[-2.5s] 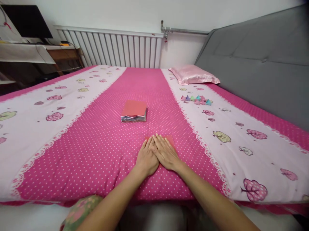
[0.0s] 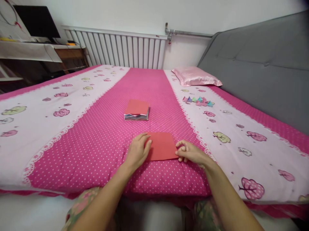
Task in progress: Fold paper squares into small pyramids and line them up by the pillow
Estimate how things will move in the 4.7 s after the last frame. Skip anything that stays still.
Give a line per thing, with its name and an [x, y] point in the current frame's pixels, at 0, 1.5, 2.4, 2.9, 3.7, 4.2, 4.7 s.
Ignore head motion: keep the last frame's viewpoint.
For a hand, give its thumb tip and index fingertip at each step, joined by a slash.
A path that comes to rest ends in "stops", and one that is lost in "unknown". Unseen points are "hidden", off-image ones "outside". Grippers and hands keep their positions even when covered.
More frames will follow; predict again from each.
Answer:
red paper square: [161, 146] [160, 148] [160, 148] [161, 148] [163, 139] [163, 133] [162, 135]
left hand: [150, 141]/[151, 137] [157, 147]/[157, 137] [141, 152]/[150, 142] [146, 151]/[151, 142] [156, 148]/[157, 138] [156, 143]/[156, 138] [153, 138]/[145, 125]
right hand: [175, 153]/[176, 148] [156, 147]/[159, 136] [180, 152]/[171, 138] [173, 148]/[171, 143] [174, 144]/[173, 138] [173, 142]/[171, 141] [171, 142]/[171, 139]

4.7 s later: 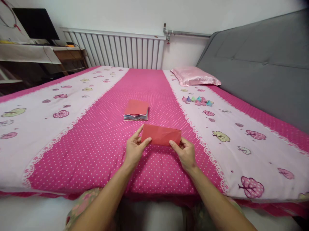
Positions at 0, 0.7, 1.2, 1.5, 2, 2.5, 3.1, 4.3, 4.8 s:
red paper square: [161, 135] [158, 139] [158, 139] [159, 138] [163, 140] [161, 138] [159, 136] [154, 150] [144, 142]
left hand: [152, 138]/[145, 125] [153, 140]/[153, 138] [153, 139]/[156, 139] [153, 139]/[156, 137] [157, 141]/[160, 139] [156, 140]/[157, 135] [153, 138]/[155, 134] [156, 143]/[155, 143] [145, 134]/[142, 132]
right hand: [171, 141]/[171, 139] [171, 141]/[176, 133] [173, 139]/[174, 137] [172, 140]/[172, 137] [162, 146]/[156, 152] [174, 138]/[169, 140] [173, 140]/[173, 136] [162, 148]/[161, 152] [162, 149]/[162, 153]

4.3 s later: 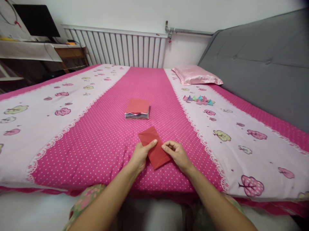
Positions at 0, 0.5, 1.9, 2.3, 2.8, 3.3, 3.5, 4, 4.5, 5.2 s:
red paper square: [155, 148] [145, 140] [163, 141] [164, 135] [163, 136] [157, 144] [160, 147] [159, 152] [160, 149] [160, 149]
left hand: [158, 141]/[156, 141] [146, 132]/[143, 130] [160, 149]/[163, 140] [162, 145]/[165, 141] [161, 142]/[157, 131] [158, 140]/[155, 140] [158, 142]/[153, 143] [160, 142]/[160, 143] [158, 140]/[159, 140] [155, 140]/[157, 142]
right hand: [163, 146]/[162, 150] [163, 147]/[163, 151] [168, 146]/[168, 141] [169, 143]/[168, 144] [168, 144]/[172, 145] [163, 149]/[165, 143] [166, 145]/[167, 143] [165, 147]/[165, 146] [170, 143]/[169, 144] [165, 145]/[163, 147]

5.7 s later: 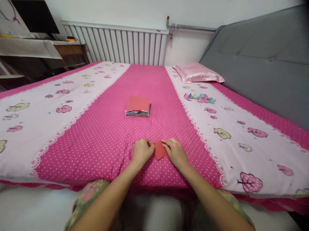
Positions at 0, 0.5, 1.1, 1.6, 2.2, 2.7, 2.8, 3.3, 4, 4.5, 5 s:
red paper square: [160, 150] [160, 150] [161, 150] [163, 148] [166, 150] [165, 146] [163, 143] [162, 137] [157, 135] [162, 141] [162, 144]
left hand: [150, 145]/[151, 148] [150, 146]/[150, 149] [150, 146]/[151, 149] [156, 142]/[154, 146] [162, 144]/[160, 146] [160, 142]/[159, 143] [158, 141]/[158, 141] [159, 140]/[156, 129] [159, 139]/[153, 125] [167, 154]/[160, 127] [162, 146]/[154, 124]
right hand: [164, 144]/[161, 141] [166, 146]/[163, 147] [174, 157]/[173, 160] [166, 146]/[166, 139] [169, 142]/[167, 143] [171, 141]/[169, 140] [171, 141]/[169, 140] [170, 141]/[170, 138] [165, 146]/[165, 138] [167, 143]/[164, 133] [165, 148]/[167, 131]

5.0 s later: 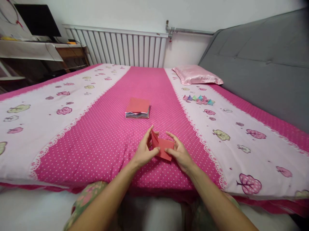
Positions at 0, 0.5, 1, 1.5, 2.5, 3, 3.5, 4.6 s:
red paper square: [162, 146] [156, 140] [157, 141] [155, 137] [158, 137] [157, 135] [155, 133] [164, 136]
left hand: [162, 148]/[154, 126] [153, 137]/[155, 136] [155, 141]/[155, 137] [158, 144]/[158, 142] [164, 146]/[162, 140] [160, 143]/[157, 138] [157, 141]/[153, 137] [164, 146]/[161, 148]
right hand: [165, 149]/[167, 132] [165, 149]/[161, 140] [164, 153]/[157, 146] [164, 148]/[161, 146] [167, 143]/[175, 144] [167, 142]/[171, 137] [168, 144]/[166, 136] [164, 146]/[163, 142]

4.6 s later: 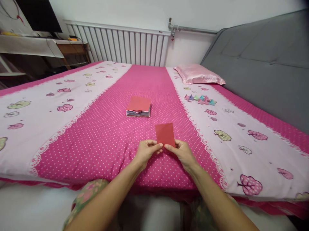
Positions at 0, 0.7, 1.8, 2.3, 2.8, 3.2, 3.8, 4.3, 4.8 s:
left hand: [165, 145]/[161, 147] [161, 142]/[159, 145] [153, 133]/[157, 131] [158, 136]/[156, 129] [160, 141]/[159, 135] [161, 145]/[161, 134] [164, 146]/[164, 136] [166, 146]/[163, 136] [165, 145]/[162, 134]
right hand: [165, 145]/[164, 141] [165, 148]/[163, 141] [167, 146]/[173, 128] [170, 147]/[169, 134] [167, 148]/[162, 144] [168, 145]/[165, 143] [171, 141]/[171, 144] [170, 141]/[175, 144] [173, 139]/[178, 141]

